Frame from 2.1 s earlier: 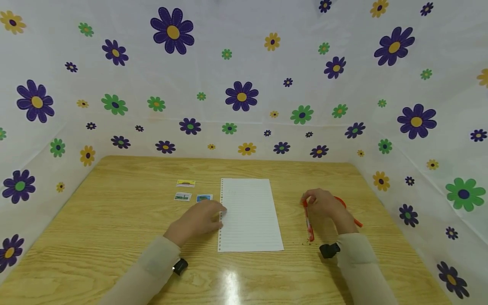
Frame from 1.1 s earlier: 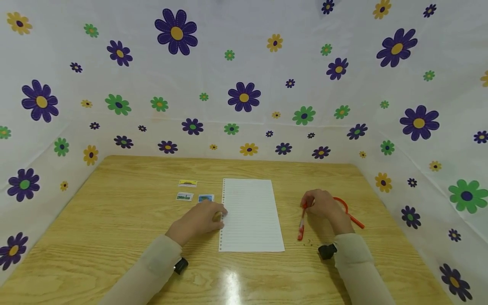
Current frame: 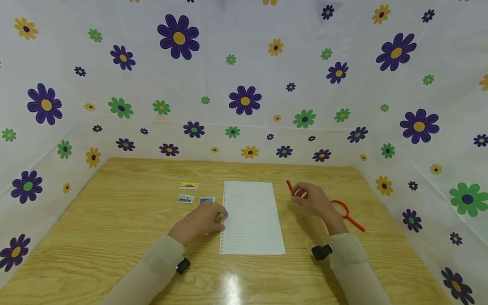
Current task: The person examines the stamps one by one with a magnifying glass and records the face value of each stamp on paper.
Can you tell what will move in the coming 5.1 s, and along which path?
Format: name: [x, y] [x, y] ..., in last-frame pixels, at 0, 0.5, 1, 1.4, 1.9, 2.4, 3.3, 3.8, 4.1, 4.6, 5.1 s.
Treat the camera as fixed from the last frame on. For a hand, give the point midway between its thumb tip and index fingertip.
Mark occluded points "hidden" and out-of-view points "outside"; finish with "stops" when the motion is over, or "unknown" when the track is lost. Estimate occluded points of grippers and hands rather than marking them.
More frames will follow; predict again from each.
red pen: [291, 189] [289, 176] [277, 179] [269, 178] stops
right hand: [292, 195] [279, 187] [267, 187] [258, 187] [253, 187] [249, 186] [252, 188] stops

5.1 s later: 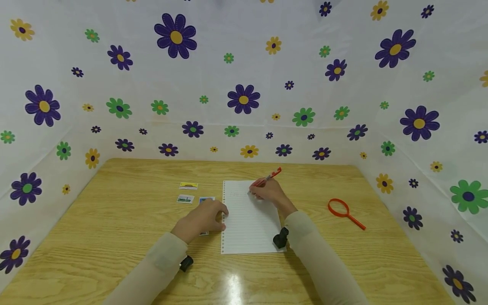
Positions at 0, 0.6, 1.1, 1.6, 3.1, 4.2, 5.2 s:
red pen: [265, 180] [265, 180] [265, 179] [265, 179] [284, 202] [310, 220] [309, 224]
right hand: [252, 187] [252, 189] [253, 187] [253, 187] [280, 192] [306, 205] [305, 207]

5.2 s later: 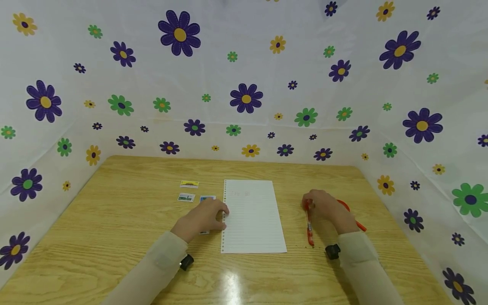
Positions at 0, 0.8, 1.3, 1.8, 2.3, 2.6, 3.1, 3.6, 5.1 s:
red magnifying glass: [348, 211] [348, 211] [348, 211] [348, 211] [348, 211] [348, 211] [345, 213] [345, 213] [333, 205]
left hand: [230, 219] [225, 211] [211, 203] [205, 196] [203, 194] [204, 194] [206, 194] [207, 195] [207, 198]
right hand: [306, 207] [311, 201] [323, 201] [336, 204] [343, 206] [347, 209] [348, 214] [348, 214] [335, 209]

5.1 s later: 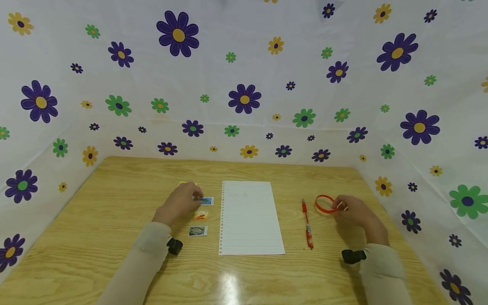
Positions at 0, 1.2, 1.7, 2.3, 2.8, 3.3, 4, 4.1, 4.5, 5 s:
red magnifying glass: [331, 207] [255, 196] [237, 195] [223, 198] [219, 199] [218, 200] [218, 201] [218, 201] [218, 201] [229, 196]
right hand: [333, 210] [262, 198] [245, 197] [232, 199] [227, 200] [226, 201] [226, 201] [226, 201] [227, 201] [237, 199]

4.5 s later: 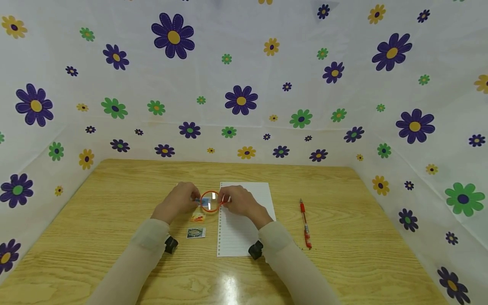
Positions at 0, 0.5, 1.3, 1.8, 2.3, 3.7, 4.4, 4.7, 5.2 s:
red magnifying glass: [216, 202] [227, 197] [269, 196] [290, 196] [308, 196] [332, 205] [335, 208] [337, 209] [339, 210]
right hand: [224, 202] [235, 200] [275, 198] [294, 197] [311, 199] [334, 209] [338, 212] stops

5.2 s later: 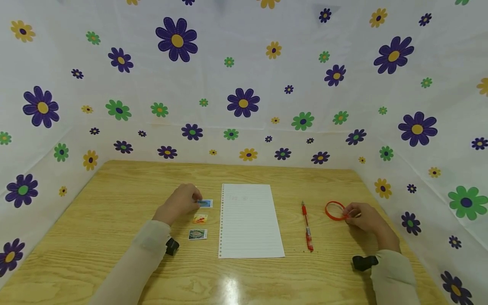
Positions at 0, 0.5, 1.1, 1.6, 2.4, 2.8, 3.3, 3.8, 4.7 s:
left hand: [204, 201] [204, 201] [203, 201] [204, 201] [204, 201] [204, 201] [213, 201] [228, 218] [226, 230]
right hand: [344, 216] [344, 216] [344, 216] [344, 215] [345, 214] [343, 208] [335, 205] [324, 204] [307, 212]

